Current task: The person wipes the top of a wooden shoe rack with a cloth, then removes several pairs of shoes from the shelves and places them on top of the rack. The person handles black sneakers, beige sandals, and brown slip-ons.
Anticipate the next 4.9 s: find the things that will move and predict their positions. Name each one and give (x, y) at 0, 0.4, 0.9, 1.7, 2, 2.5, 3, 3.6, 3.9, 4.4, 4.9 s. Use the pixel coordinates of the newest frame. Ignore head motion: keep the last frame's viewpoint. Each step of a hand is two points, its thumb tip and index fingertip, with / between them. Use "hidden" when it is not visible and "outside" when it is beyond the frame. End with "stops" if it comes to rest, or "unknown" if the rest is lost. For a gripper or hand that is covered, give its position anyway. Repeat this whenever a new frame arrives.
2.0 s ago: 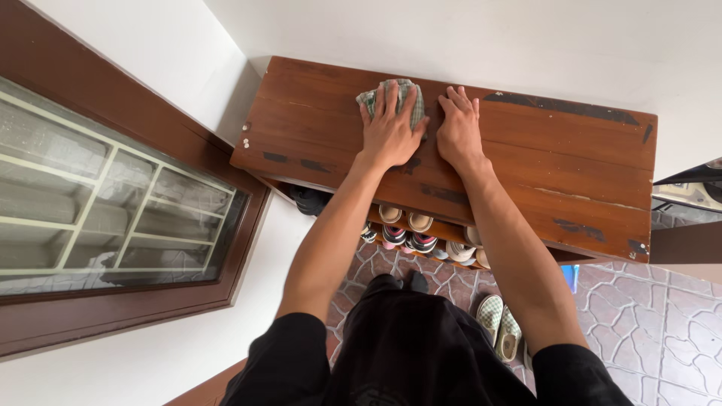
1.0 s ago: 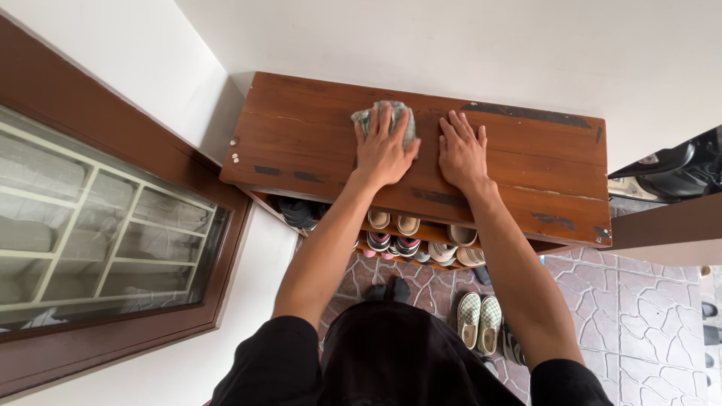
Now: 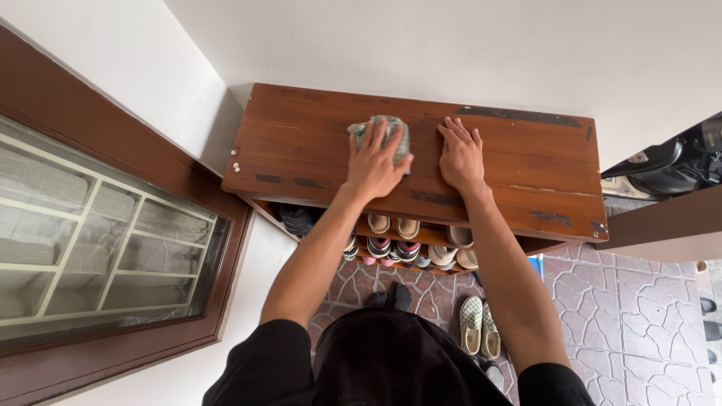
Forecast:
green and white checked cloth: (379, 138) (373, 111) (390, 139) (346, 149) (371, 162) (345, 158) (362, 161) (349, 174) (351, 157) (356, 176) (347, 158)
left hand: (410, 157)/(398, 126) (406, 123)/(391, 96) (397, 138)/(401, 121) (288, 148)/(281, 125) stops
right hand: (447, 138)/(438, 122) (448, 139)/(440, 122) (432, 133)/(435, 118) (333, 166)/(350, 137) (355, 174)/(379, 150) (325, 166)/(345, 137) (347, 169)/(377, 144) (340, 191)/(360, 163) (333, 166)/(361, 142) (347, 194)/(366, 166) (336, 176)/(356, 149)

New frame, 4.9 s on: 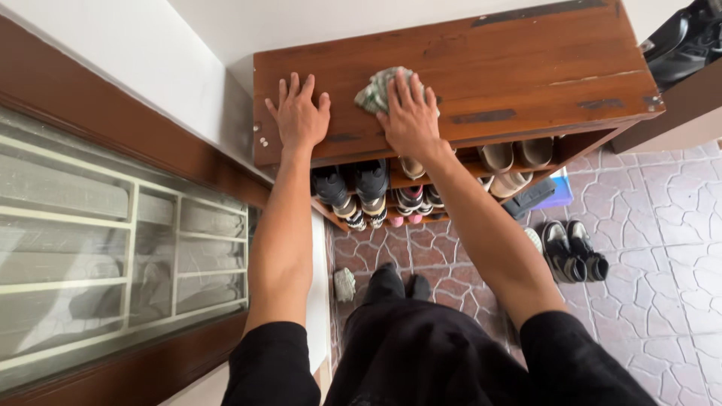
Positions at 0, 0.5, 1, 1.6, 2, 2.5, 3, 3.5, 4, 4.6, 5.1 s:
green and white checked cloth: (387, 92) (409, 93) (379, 117) (382, 95) (403, 112) (389, 89) (413, 98) (390, 93) (426, 86) (414, 108) (428, 102)
left hand: (325, 99)/(310, 80) (323, 97)/(309, 79) (323, 99)/(309, 81) (324, 96)/(309, 79) (325, 96)/(312, 79) (322, 97)/(309, 79) (324, 91)/(310, 75) (323, 96)/(309, 81) (327, 95)/(313, 79) (334, 93)/(320, 79) (465, 113)/(436, 82)
right hand: (381, 114)/(393, 81) (399, 112)/(416, 78) (379, 140)/(387, 106) (374, 113)/(385, 78) (403, 135)/(412, 99) (381, 110)/(392, 75) (408, 118)/(418, 82) (383, 116)/(393, 81) (417, 104)/(433, 72) (450, 103)/(459, 75) (523, 94)/(539, 68)

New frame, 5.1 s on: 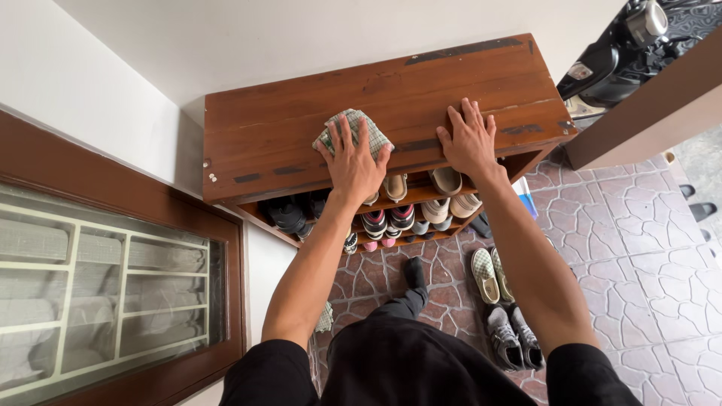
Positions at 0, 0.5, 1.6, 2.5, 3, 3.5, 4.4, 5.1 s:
green and white checked cloth: (353, 138) (381, 104) (361, 79) (365, 88) (390, 76) (392, 86) (415, 76) (411, 81)
left hand: (387, 145)/(360, 118) (415, 116)/(393, 87) (396, 84)/(360, 63) (400, 86)/(362, 71) (423, 74)/(384, 59) (427, 82)/(387, 70) (450, 72)/(406, 59) (444, 78)/(402, 68)
right hand: (438, 126)/(452, 102) (436, 97)/(449, 73) (450, 73)/(458, 47) (454, 76)/(450, 48) (454, 77)/(449, 49) (453, 76)/(448, 49) (458, 73)/(447, 49) (462, 71)/(450, 47)

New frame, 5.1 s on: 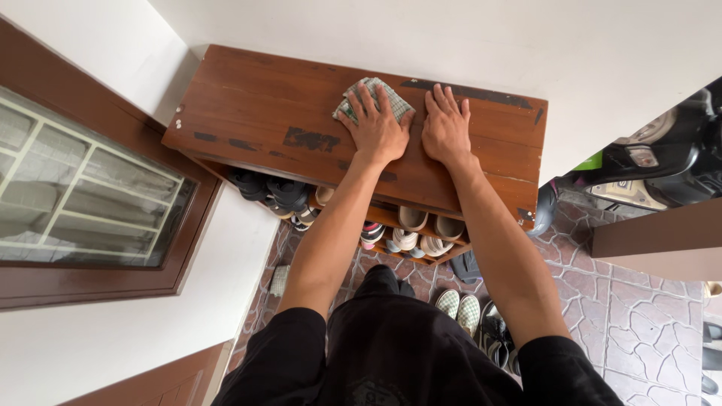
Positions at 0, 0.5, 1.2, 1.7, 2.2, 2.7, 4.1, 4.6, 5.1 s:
green and white checked cloth: (372, 104) (356, 89) (363, 85) (380, 95) (375, 97) (369, 107) (374, 106) (401, 112) (379, 115)
left hand: (410, 115)/(376, 87) (392, 94)/(357, 69) (399, 93)/(365, 66) (418, 108)/(384, 78) (330, 88)/(330, 61) (320, 94)/(312, 71) stops
right hand: (429, 115)/(429, 87) (431, 113)/(432, 87) (432, 111)/(431, 84) (430, 110)/(427, 84) (391, 96)/(406, 74) (348, 120)/(364, 91) (349, 112)/(374, 85) (372, 112)/(403, 88) (353, 121)/(375, 93)

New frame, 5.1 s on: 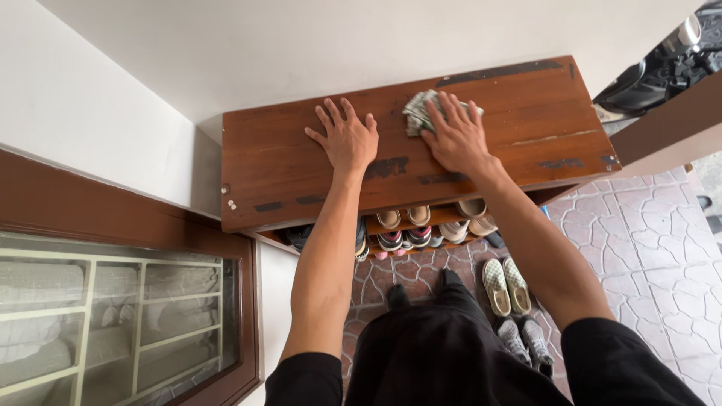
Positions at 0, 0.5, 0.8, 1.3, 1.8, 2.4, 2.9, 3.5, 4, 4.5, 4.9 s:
green and white checked cloth: (437, 113) (439, 93) (434, 119) (442, 89) (465, 102) (430, 101) (448, 115) (425, 113) (448, 104) (436, 97) (469, 100)
left hand: (368, 118)/(341, 102) (367, 113)/(341, 96) (366, 117)/(341, 102) (364, 113)/(338, 97) (367, 114)/(340, 98) (368, 110)/(343, 95) (449, 95)/(425, 72) (448, 100)/(408, 88) (477, 84)/(438, 76) (464, 76)/(422, 71) (498, 97)/(460, 79)
right hand: (419, 127)/(426, 94) (413, 104)/(425, 68) (419, 134)/(423, 99) (415, 100)/(429, 64) (444, 114)/(456, 79) (424, 109)/(428, 78) (540, 97)/(549, 73) (553, 82)/(555, 59) (550, 80)/(550, 58) stops

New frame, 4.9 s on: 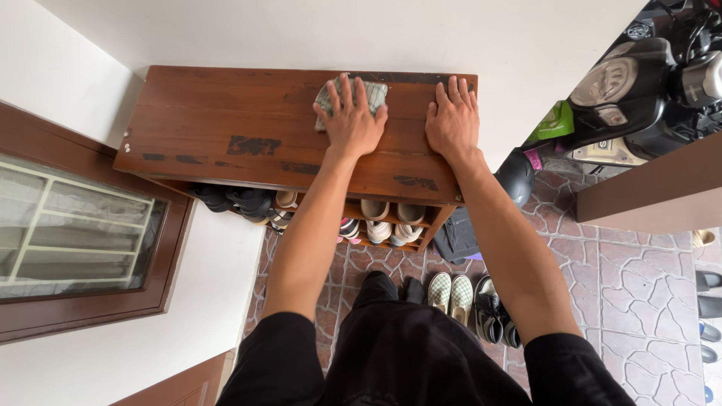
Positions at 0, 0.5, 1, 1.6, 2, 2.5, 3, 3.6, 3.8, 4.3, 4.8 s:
green and white checked cloth: (350, 104) (342, 92) (348, 111) (372, 108) (352, 100) (365, 115) (363, 94) (355, 98) (368, 95) (357, 105) (379, 103)
left hand: (382, 108)/(355, 81) (377, 84)/(341, 65) (380, 114)/(354, 87) (408, 115)/(379, 84) (388, 99)/(358, 75) (400, 123)/(373, 93) (401, 89)/(367, 67) (391, 98)/(360, 73) (406, 93)/(373, 69) (393, 110)/(364, 82) (414, 107)/(385, 79)
right hand: (431, 101)/(441, 80) (438, 98)/(441, 80) (441, 101)/(440, 78) (444, 106)/(440, 85) (448, 103)/(442, 85) (445, 104)/(439, 87) (454, 100)/(448, 84) (453, 104)/(447, 86) stops

